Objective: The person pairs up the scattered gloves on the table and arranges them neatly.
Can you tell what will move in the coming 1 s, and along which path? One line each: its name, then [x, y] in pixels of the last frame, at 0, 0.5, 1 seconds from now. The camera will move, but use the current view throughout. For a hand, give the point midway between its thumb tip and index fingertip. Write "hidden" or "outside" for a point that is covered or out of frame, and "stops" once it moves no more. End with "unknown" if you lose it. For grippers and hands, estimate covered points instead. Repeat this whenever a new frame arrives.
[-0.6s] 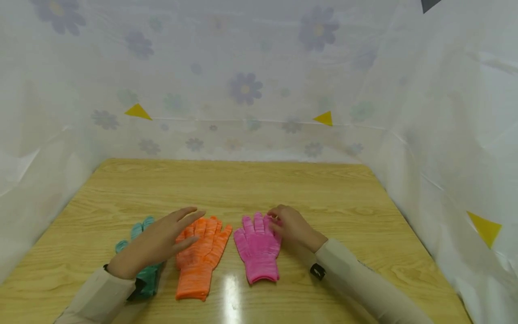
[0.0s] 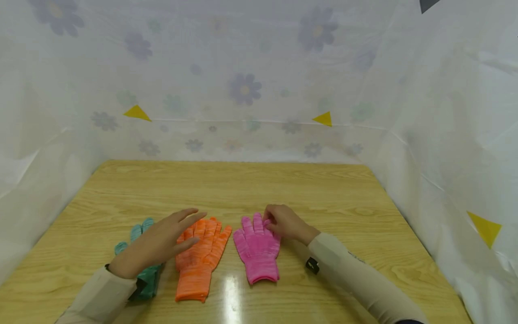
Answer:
right hand: [267, 224] [269, 219] [248, 228]

